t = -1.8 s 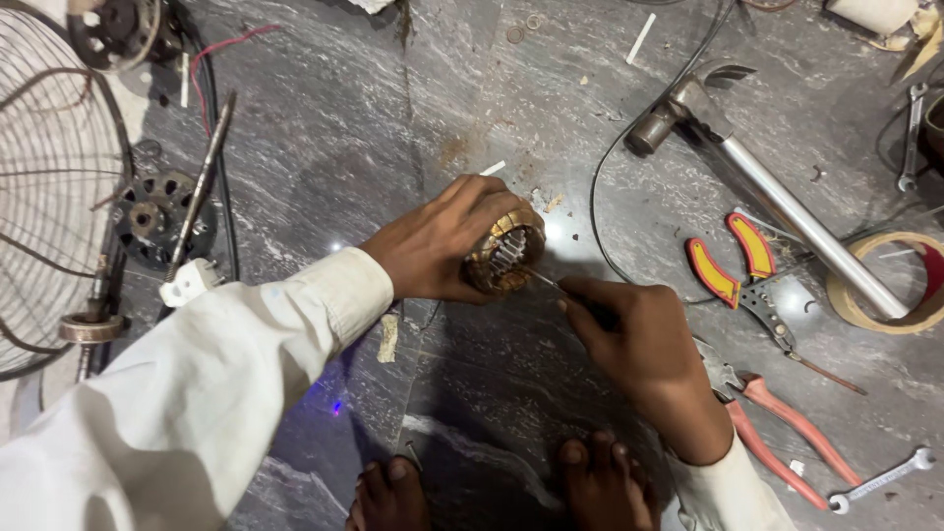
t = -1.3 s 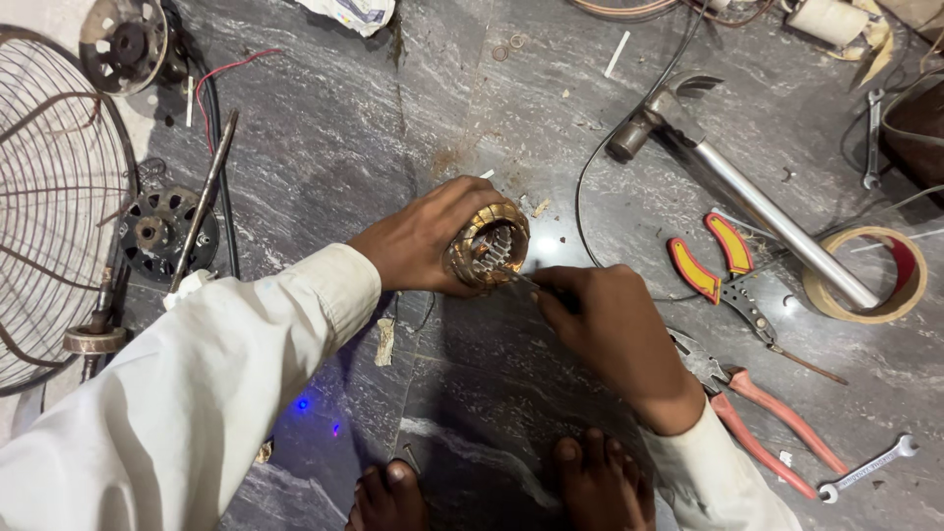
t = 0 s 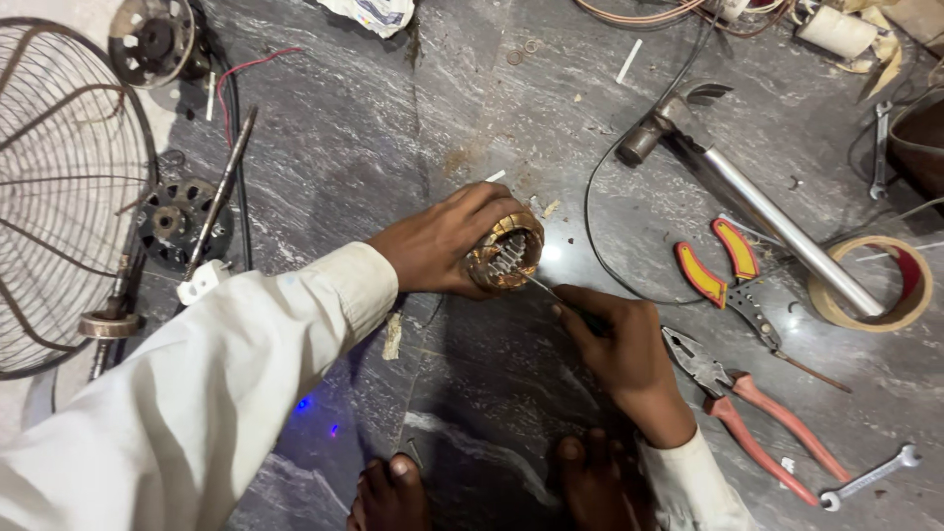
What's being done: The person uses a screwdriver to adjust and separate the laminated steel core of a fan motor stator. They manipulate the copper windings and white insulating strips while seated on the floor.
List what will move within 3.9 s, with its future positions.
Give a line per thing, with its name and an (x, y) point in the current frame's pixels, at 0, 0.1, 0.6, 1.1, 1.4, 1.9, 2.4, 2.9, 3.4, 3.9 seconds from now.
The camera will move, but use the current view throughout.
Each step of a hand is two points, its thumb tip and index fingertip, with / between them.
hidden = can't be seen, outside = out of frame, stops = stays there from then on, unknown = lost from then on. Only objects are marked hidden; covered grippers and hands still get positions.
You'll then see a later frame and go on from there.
green-handled screwdriver: (566, 302) (563, 299) (556, 297) (558, 299) (558, 299) (550, 296) (548, 302) (535, 283) (559, 291) (563, 311)
right hand: (560, 310)/(561, 290) (559, 310)/(560, 290) (549, 307)/(546, 288) (547, 305)/(548, 288) (547, 307)/(548, 290) (540, 302)/(537, 284) (539, 306)/(538, 284) (527, 290)/(523, 276) (551, 293)/(551, 275) (559, 318)/(562, 301)

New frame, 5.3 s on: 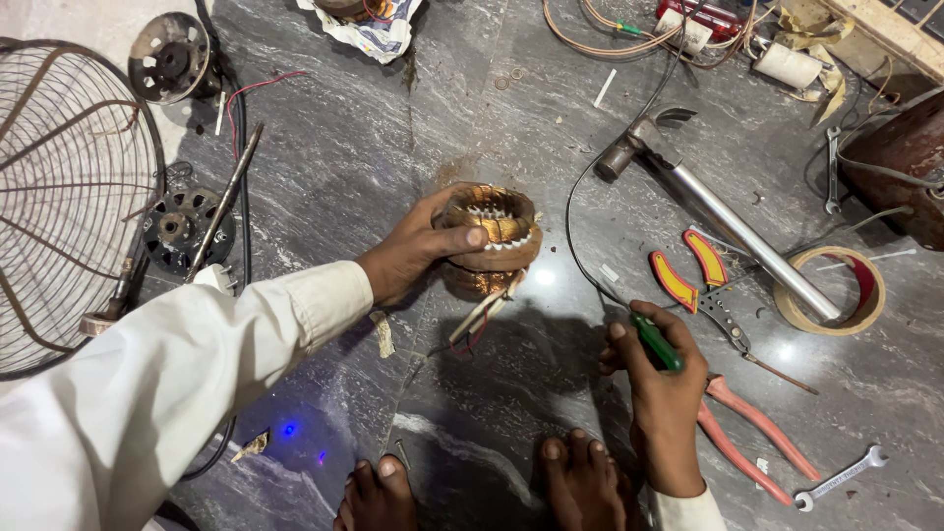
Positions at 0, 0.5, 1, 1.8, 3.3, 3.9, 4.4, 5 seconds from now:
copper-wound fan motor stator: (490, 239) (501, 252) (500, 252) (495, 244) (504, 288) (515, 279) stops
green-handled screwdriver: (636, 317) (661, 330) (609, 266) (603, 298) (609, 320) (610, 263) (592, 276) (595, 281)
left hand: (480, 234)/(483, 191) (482, 233)/(501, 200) (464, 205)/(509, 214) (448, 178)/(497, 199) (484, 219)/(530, 251) (473, 221)/(514, 258) (499, 233)/(510, 265) (500, 234)/(496, 271)
right hand: (618, 331)/(631, 308) (646, 325)/(638, 289) (538, 305)/(588, 235) (523, 329)/(562, 274) (528, 332)/(570, 309) (552, 283)/(589, 241) (545, 290)/(573, 256) (562, 292)/(580, 263)

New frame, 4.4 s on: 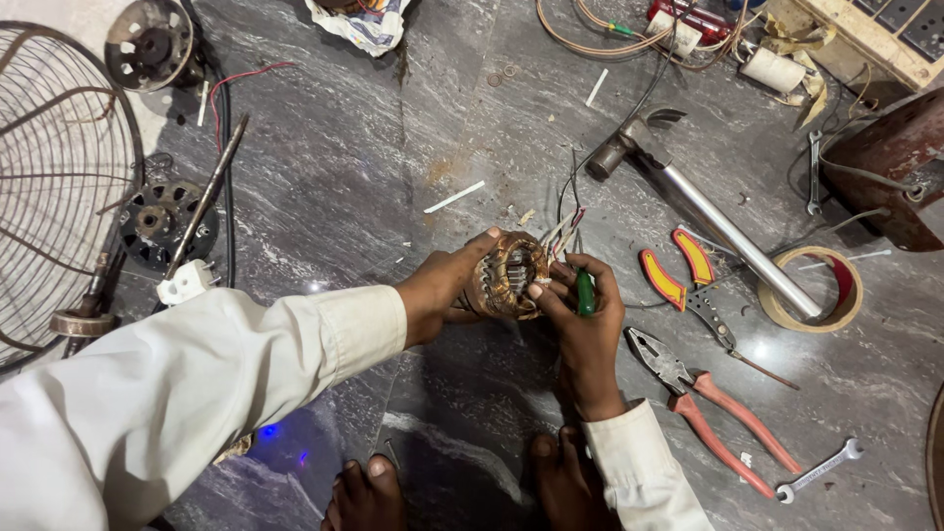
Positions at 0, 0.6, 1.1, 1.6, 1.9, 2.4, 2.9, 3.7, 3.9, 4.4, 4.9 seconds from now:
green-handled screwdriver: (584, 277) (587, 282) (629, 303) (561, 335) (548, 321) (555, 314) stops
left hand: (495, 233)/(503, 266) (496, 233)/(489, 272) (491, 231)/(483, 271) (492, 233)/(481, 273) (494, 234)/(479, 271) (496, 234)/(497, 272) (500, 236)/(496, 277) (493, 231)/(477, 274) (495, 227)/(480, 272) (489, 230)/(485, 277) (488, 230)/(497, 278)
right hand: (538, 291)/(566, 258) (555, 293)/(572, 265) (608, 294)/(614, 288) (553, 338)/(551, 321) (537, 320)/(544, 308) (543, 311)/(549, 307) (539, 299)/(548, 302) (543, 304)/(551, 301) (545, 306)/(552, 296) stops

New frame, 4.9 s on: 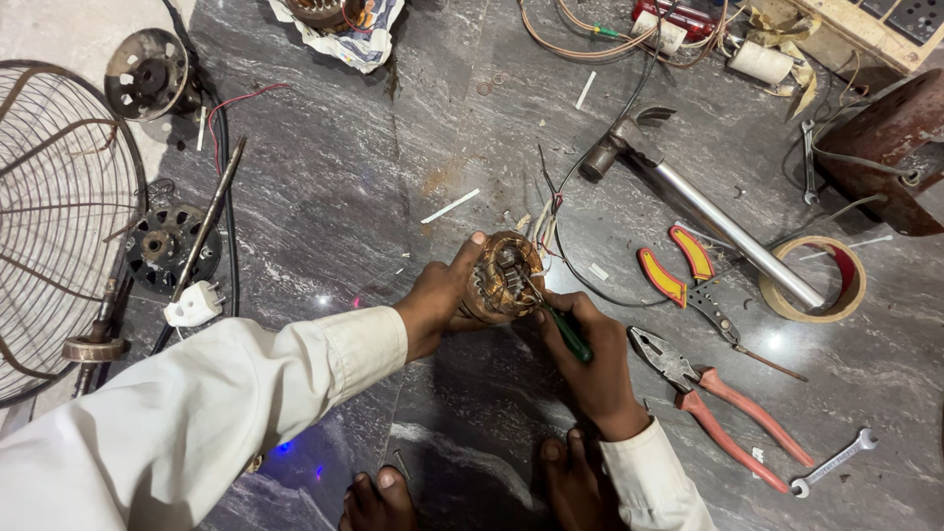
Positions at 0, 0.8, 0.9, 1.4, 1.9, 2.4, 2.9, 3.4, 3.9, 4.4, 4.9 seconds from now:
copper-wound fan motor stator: (503, 277) (505, 261) (504, 264) (507, 264) (511, 262) (495, 257) (514, 282) (496, 234) (531, 274) (562, 239) (562, 228)
green-handled screwdriver: (552, 311) (610, 293) (613, 281) (622, 248) (622, 248) (563, 281) (659, 306) (803, 273) (647, 259) (617, 229) (623, 216)
left hand: (479, 237)/(492, 283) (485, 216)/(488, 260) (486, 217)/(490, 262) (505, 212)/(496, 253) (507, 211)/(486, 257) (486, 201)/(476, 235) (515, 238)/(485, 250) (495, 186)/(485, 207) (519, 210)/(508, 220) (550, 180)/(530, 231) (547, 150)/(527, 213)
right hand: (540, 315)/(544, 303) (591, 304)/(603, 269) (603, 314)/(609, 264) (523, 268)/(526, 256) (585, 243)/(579, 230) (575, 295)/(574, 275) (654, 310)/(654, 295) (879, 298)/(839, 239) (650, 264)/(642, 240) (621, 237)/(616, 224) (628, 224)/(620, 214)

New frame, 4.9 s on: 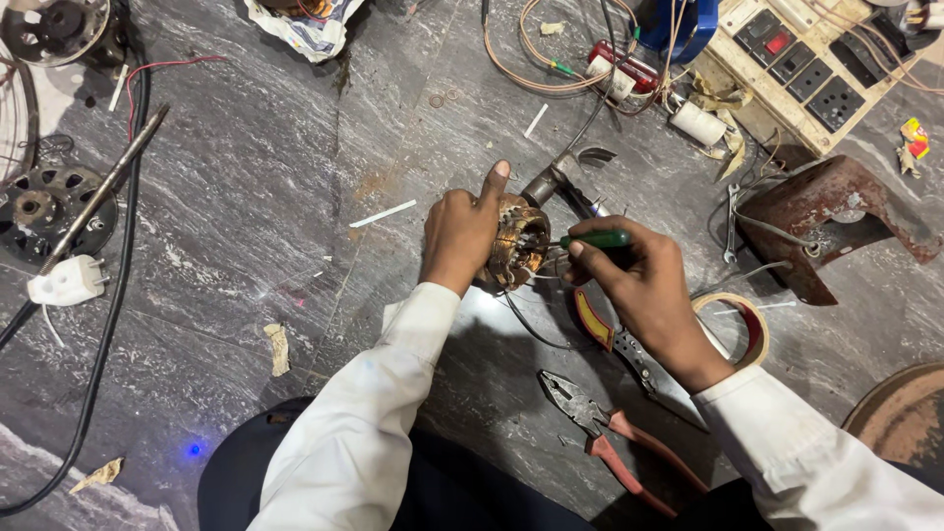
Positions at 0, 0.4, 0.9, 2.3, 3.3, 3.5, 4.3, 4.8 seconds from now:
green-handled screwdriver: (572, 240) (562, 256) (563, 258) (574, 253) (558, 275) (558, 272) (540, 300) (538, 300)
left hand: (508, 163)/(481, 223) (504, 167)/(481, 219) (522, 180)/(484, 225) (527, 180)/(493, 232) (522, 178)/(495, 234) (530, 175)/(492, 222) stops
right hand: (576, 249)/(570, 237) (568, 267)/(560, 244) (572, 272)/(557, 256) (591, 253)/(574, 247) (561, 290)/(554, 264) (561, 291)/(549, 263) (553, 333)/(531, 298) (568, 352)/(537, 305)

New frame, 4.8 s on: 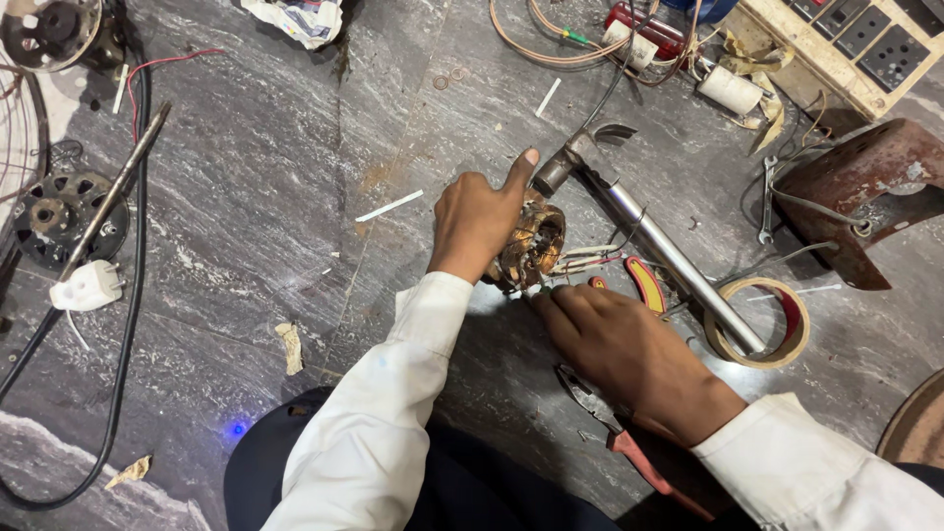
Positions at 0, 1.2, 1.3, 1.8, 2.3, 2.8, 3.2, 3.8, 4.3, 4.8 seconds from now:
green-handled screwdriver: (544, 292) (546, 287) (544, 290) (543, 290) (550, 283) (546, 290) (565, 295) (552, 287) (556, 282) (579, 257)
right hand: (576, 346)/(543, 297) (559, 326)/(545, 284) (554, 341)/(536, 293) (556, 340)/(540, 295) (563, 328)/(546, 286) (556, 343)/(536, 295) (565, 314)/(550, 273) (566, 342)/(547, 291) (555, 302)/(560, 286) (578, 261)/(575, 254)

